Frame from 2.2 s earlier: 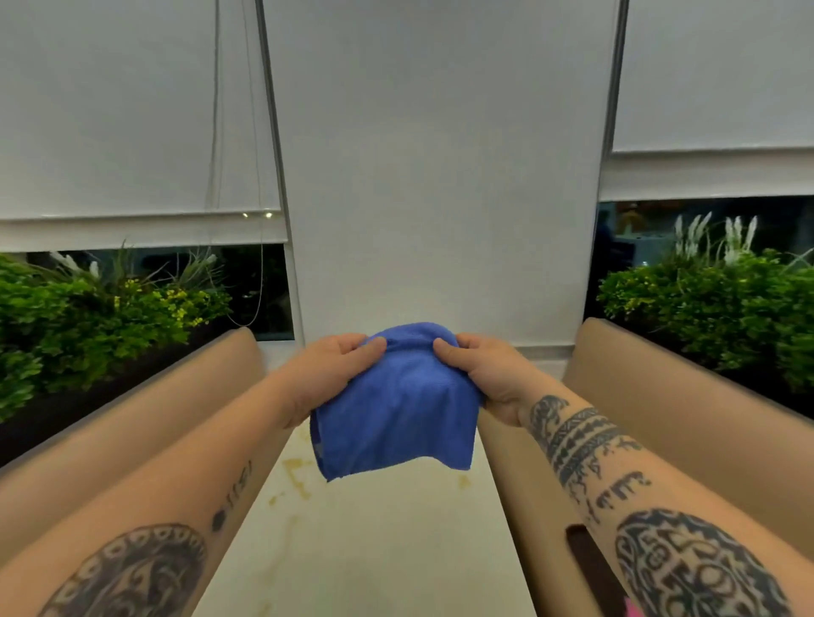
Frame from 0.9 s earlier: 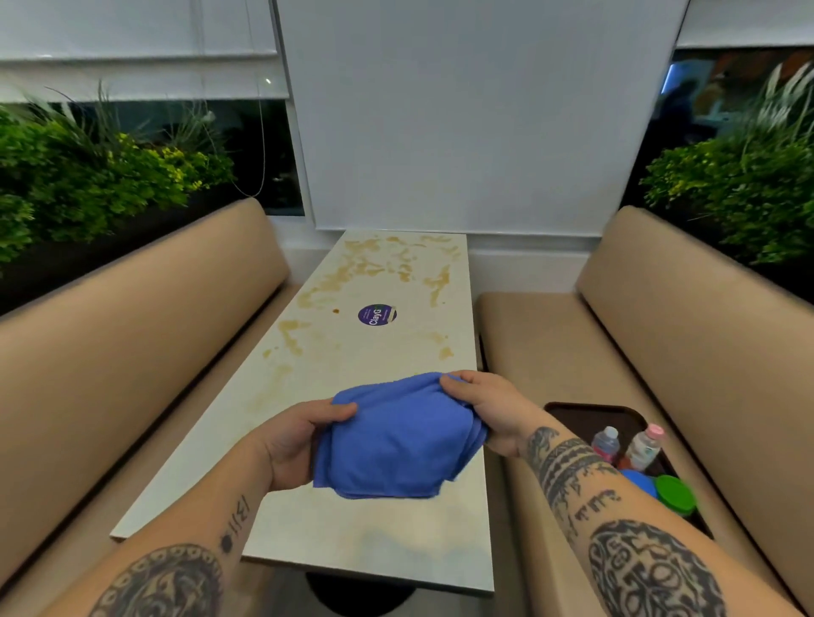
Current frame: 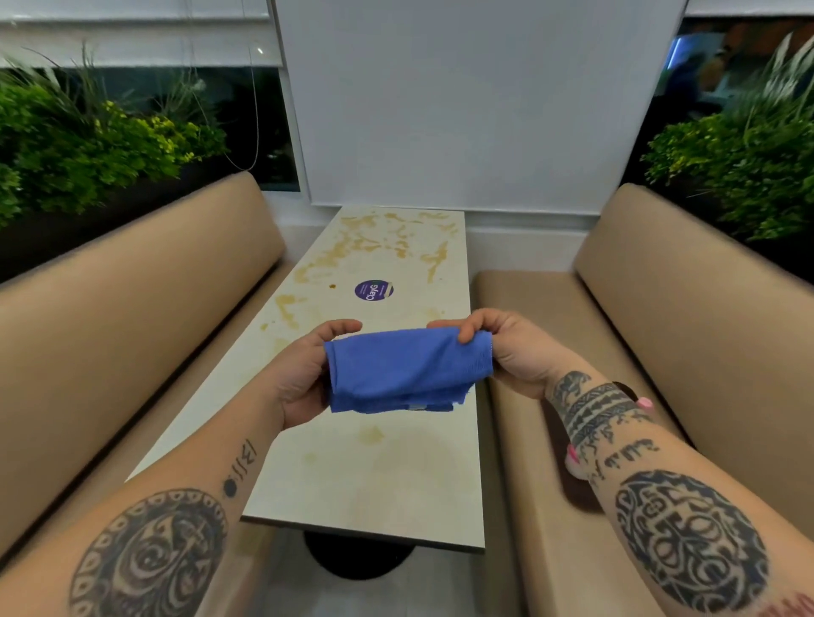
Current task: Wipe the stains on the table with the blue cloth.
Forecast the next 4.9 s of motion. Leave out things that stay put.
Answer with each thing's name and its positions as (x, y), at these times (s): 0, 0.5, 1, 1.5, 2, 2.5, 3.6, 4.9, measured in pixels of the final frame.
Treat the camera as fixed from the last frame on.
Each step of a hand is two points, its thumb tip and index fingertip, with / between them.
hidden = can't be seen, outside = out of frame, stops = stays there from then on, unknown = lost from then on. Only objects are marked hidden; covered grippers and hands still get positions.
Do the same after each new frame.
blue cloth: (407, 369) (404, 381) (392, 427) (393, 457) (364, 419) (367, 420) (296, 443) (244, 436)
left hand: (351, 352)/(363, 330) (366, 373)/(367, 364) (339, 400)/(375, 408) (214, 457)/(222, 447) (175, 440)/(175, 428) (177, 440)/(174, 429) (175, 443)/(173, 432) (149, 434)/(142, 422)
right hand: (462, 351)/(461, 344) (437, 356)/(440, 334) (393, 411)/(399, 394) (366, 452)/(402, 430) (339, 417)/(362, 396) (342, 416)/(367, 398) (268, 451)/(292, 424) (218, 435)/(246, 410)

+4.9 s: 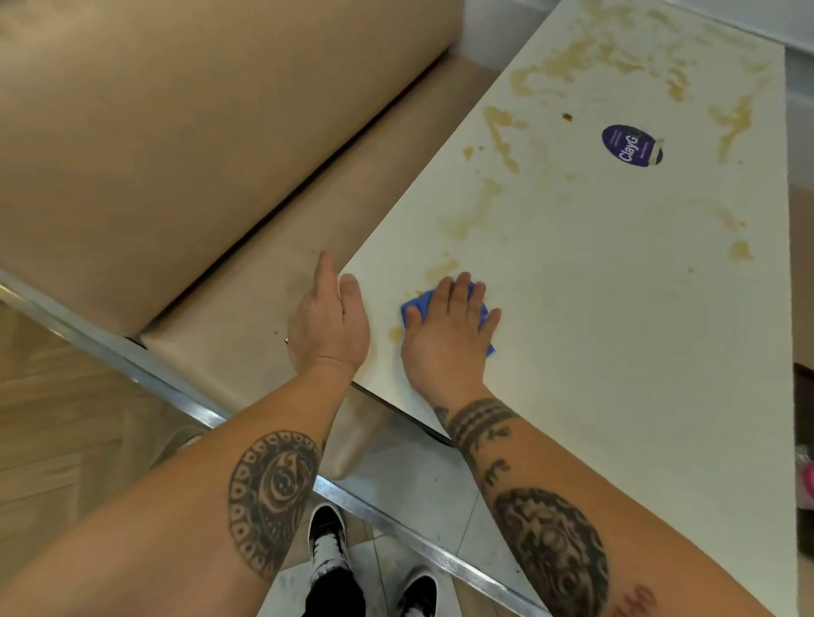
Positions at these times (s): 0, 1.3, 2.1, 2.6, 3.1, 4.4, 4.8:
blue cloth: (446, 318) (397, 305) (392, 251) (416, 245) (371, 295) (637, 409) (563, 290)
left hand: (341, 276)/(323, 249) (422, 311)/(406, 276) (414, 254)/(397, 232) (433, 247)/(413, 220) (393, 299)/(374, 271) (456, 297)/(454, 272) (407, 263)/(402, 244)
right hand: (418, 306)/(451, 280) (537, 348)/(577, 317) (537, 341)/(579, 310) (537, 340)/(578, 309) (537, 343)/(578, 312) (610, 409)/(621, 376) (531, 282)/(554, 259)

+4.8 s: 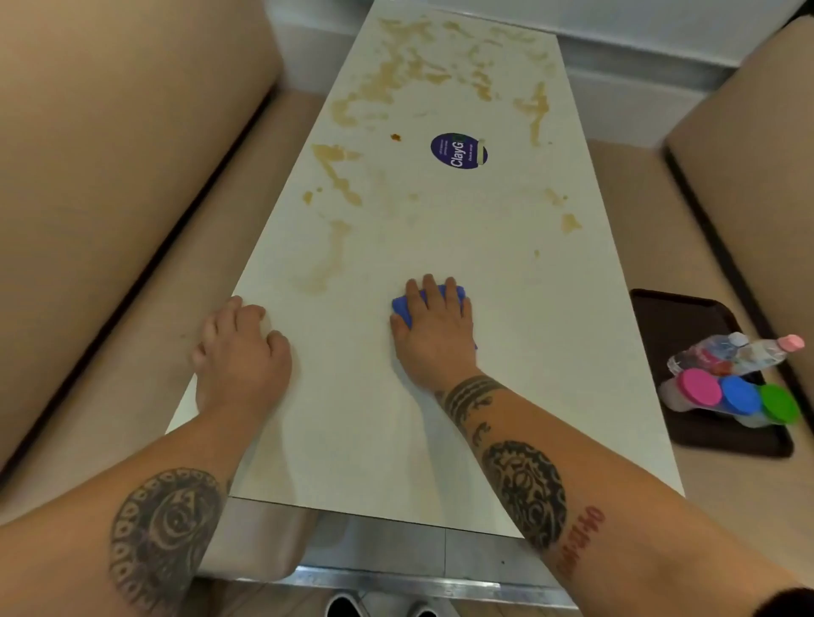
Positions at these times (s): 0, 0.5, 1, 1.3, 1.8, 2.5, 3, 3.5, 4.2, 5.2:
blue cloth: (431, 312) (384, 284) (321, 271) (360, 263) (380, 274) (330, 236) (302, 196) (298, 202) (412, 276) (510, 316)
left hand: (267, 338)/(259, 317) (247, 325)/(226, 298) (227, 300)/(234, 314) (228, 302)/(236, 318) (219, 274)/(232, 296) (252, 237)/(259, 271) (249, 236)/(256, 273) (250, 251)/(255, 279) (297, 250)/(287, 236) (422, 274)/(415, 261)
right hand: (399, 315)/(415, 284) (354, 284)/(376, 256) (289, 269)/(309, 240) (337, 264)/(351, 249) (356, 269)/(374, 247) (308, 248)/(303, 228) (282, 205)/(277, 192) (277, 210)/(272, 198) (393, 294)/(388, 275) (496, 343)/(485, 315)

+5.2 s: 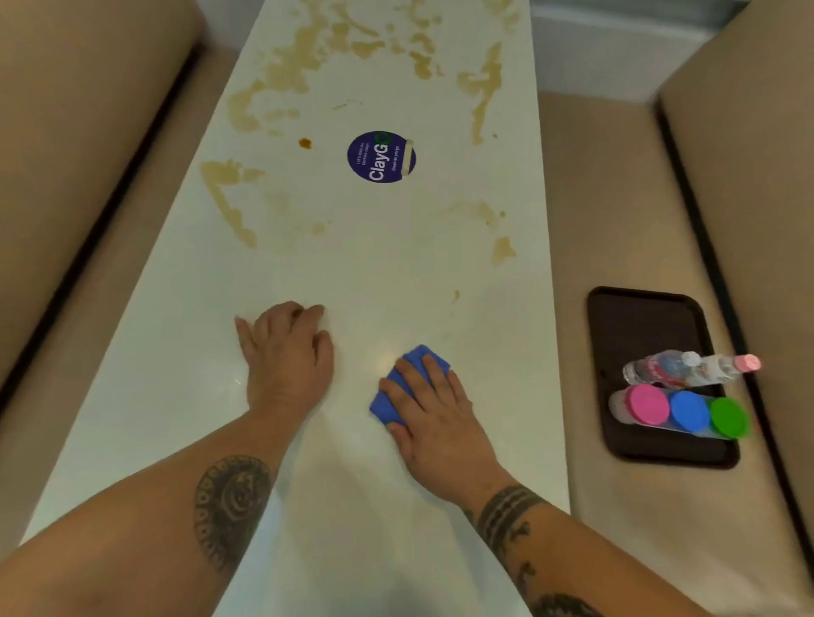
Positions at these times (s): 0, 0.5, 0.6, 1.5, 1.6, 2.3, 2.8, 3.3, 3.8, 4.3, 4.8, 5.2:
blue cloth: (415, 387) (420, 337) (441, 346) (523, 304) (525, 274) (504, 215) (445, 207) (452, 209) (453, 228) (402, 281) (339, 236) (309, 210)
left hand: (319, 338)/(316, 316) (319, 338)/(315, 314) (320, 338)/(317, 314) (404, 299)/(397, 281) (406, 298)/(397, 278) (406, 295)/(392, 274) (406, 298)/(391, 276) (404, 297)/(388, 273) (397, 288)/(383, 259) (398, 275)/(397, 261) (355, 241)/(347, 216) (328, 214)/(321, 192)
right hand: (393, 423)/(389, 383) (398, 361)/(389, 330) (426, 374)/(416, 343) (503, 317)/(510, 287) (500, 283)/(515, 254) (480, 212)/(489, 192) (426, 213)/(422, 198) (433, 217)/(426, 199) (432, 236)/(428, 214) (486, 251)/(476, 225) (450, 245)/(463, 222) (450, 242)/(464, 220)

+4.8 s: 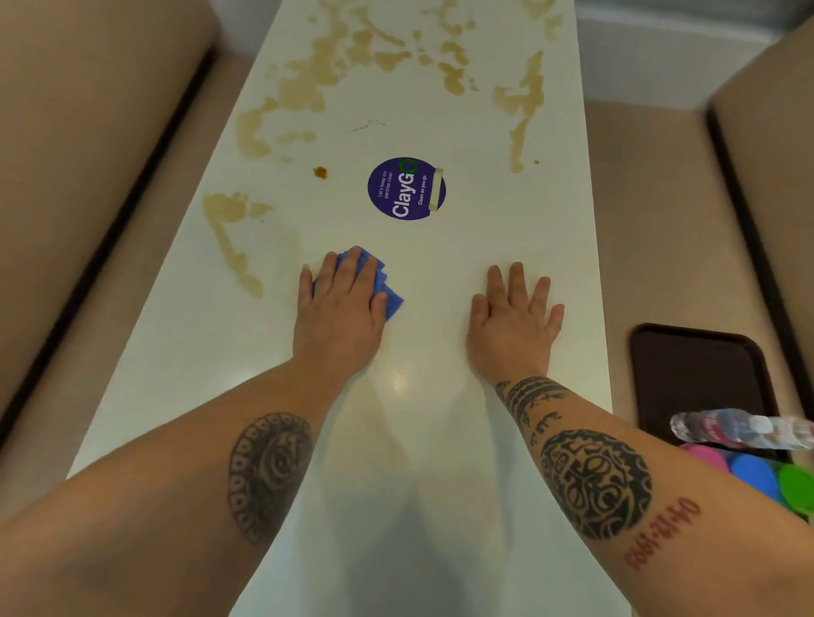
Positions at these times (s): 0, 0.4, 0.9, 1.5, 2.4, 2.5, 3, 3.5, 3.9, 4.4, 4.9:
blue cloth: (356, 285) (323, 252) (288, 339) (293, 336) (238, 295) (242, 316) (256, 291) (226, 296) (292, 319) (68, 451) (233, 312)
left hand: (374, 292)/(365, 261) (344, 258)/(336, 230) (297, 349)/(298, 316) (306, 339)/(301, 302) (146, 296)/(161, 321) (143, 296)/(164, 318) (145, 296)/(169, 317) (141, 299)/(165, 319) (128, 308)/(155, 322) (14, 298)/(75, 300) (155, 294)/(165, 281)
right hand: (485, 298)/(500, 268) (485, 294)/(501, 266) (485, 296)/(498, 267) (441, 303)/(445, 269) (184, 311)/(224, 266) (197, 341)/(222, 295) (207, 313)/(246, 266) (190, 298)/(201, 272) (255, 336)/(286, 294) outside/(33, 450) (187, 328)/(217, 291)

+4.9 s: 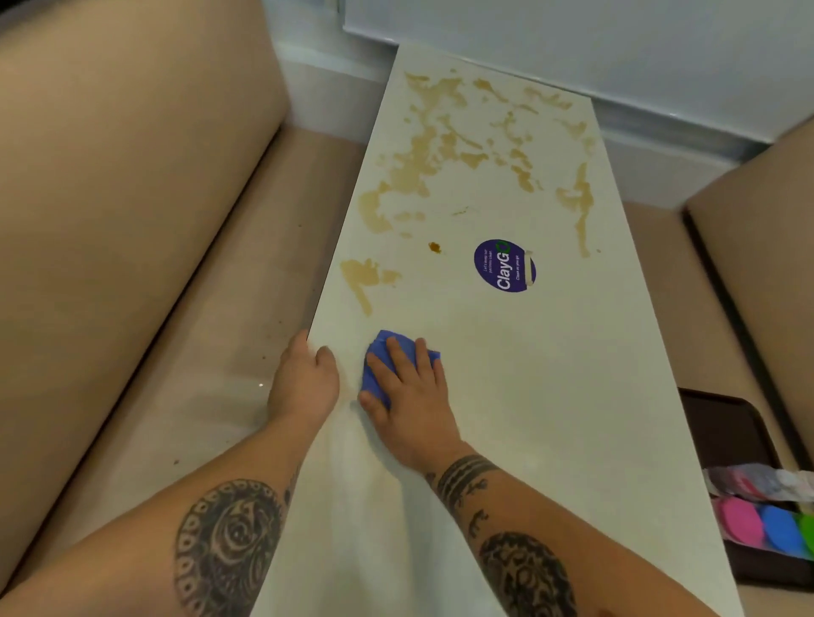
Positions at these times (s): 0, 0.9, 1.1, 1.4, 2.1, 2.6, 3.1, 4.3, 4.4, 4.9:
blue cloth: (398, 369) (396, 264) (345, 279) (384, 275) (468, 430) (622, 410) (630, 385) (609, 240) (629, 241) (672, 279)
left hand: (318, 349)/(315, 336) (310, 336)/(306, 336) (304, 337)/(285, 312) (308, 337)/(277, 308) (358, 360)/(340, 330) (522, 398)/(494, 368) (555, 406)/(506, 368) (615, 221)/(597, 219) (633, 220)/(612, 220) (642, 266)/(639, 285)
right hand: (366, 382)/(375, 349) (369, 274)/(378, 247) (322, 298)/(313, 277) (361, 289)/(362, 263) (446, 459)/(438, 414) (602, 431)/(594, 389) (617, 411)/(601, 371) (610, 212)/(591, 227) (637, 216)/(619, 216) (667, 225)/(699, 229)

